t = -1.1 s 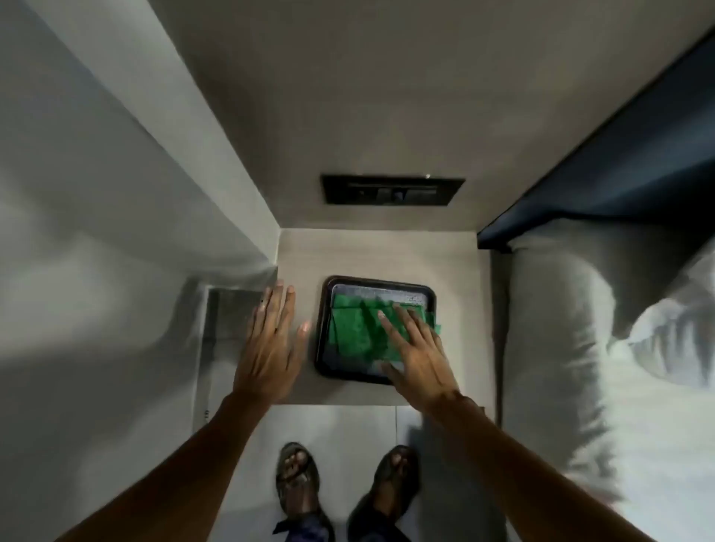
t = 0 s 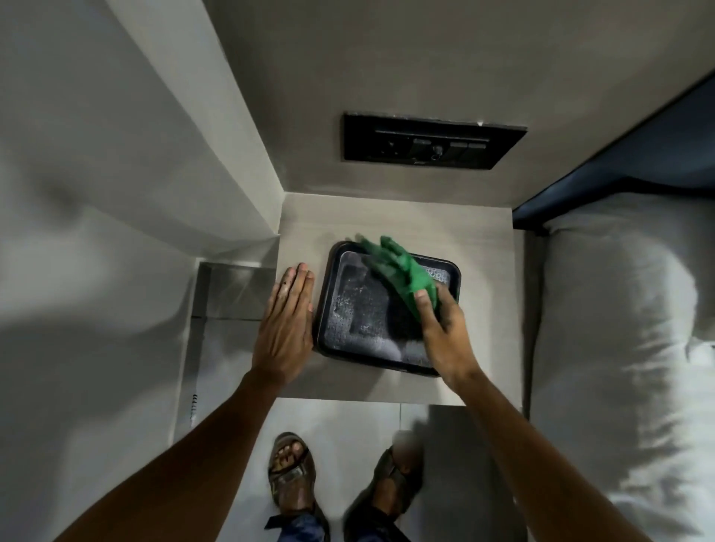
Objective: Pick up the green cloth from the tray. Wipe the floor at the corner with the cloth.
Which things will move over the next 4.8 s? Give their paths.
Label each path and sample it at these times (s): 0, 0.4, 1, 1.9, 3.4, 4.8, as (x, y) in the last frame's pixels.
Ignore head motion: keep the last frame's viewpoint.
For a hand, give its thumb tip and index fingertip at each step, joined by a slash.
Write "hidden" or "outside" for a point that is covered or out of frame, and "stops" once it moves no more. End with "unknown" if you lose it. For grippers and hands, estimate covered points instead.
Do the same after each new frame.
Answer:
green cloth: (402, 272) (351, 306) (180, 410) (210, 413) (208, 409) (209, 403)
left hand: (305, 304)/(304, 272) (243, 340)/(230, 310) (180, 481)/(157, 468) (212, 474)/(193, 469) (210, 476)/(191, 471) (211, 478)/(188, 474)
right hand: (420, 293)/(413, 285) (373, 304)/(354, 286) (190, 403)/(175, 400) (214, 440)/(197, 429) (212, 434)/(195, 428) (210, 427)/(196, 416)

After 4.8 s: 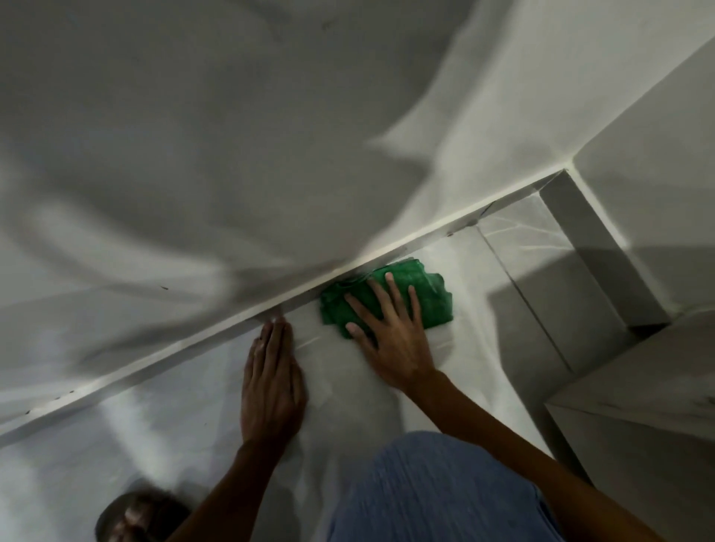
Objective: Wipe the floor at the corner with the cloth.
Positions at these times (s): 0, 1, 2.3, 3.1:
green cloth: (385, 297) (418, 286) (412, 298) hidden
left hand: (289, 364)/(279, 328) (290, 362)/(279, 326) (287, 364)/(285, 335) outside/(633, 399)
right hand: (358, 319)/(356, 290) (379, 300)/(384, 280) (390, 316)/(382, 304) unknown

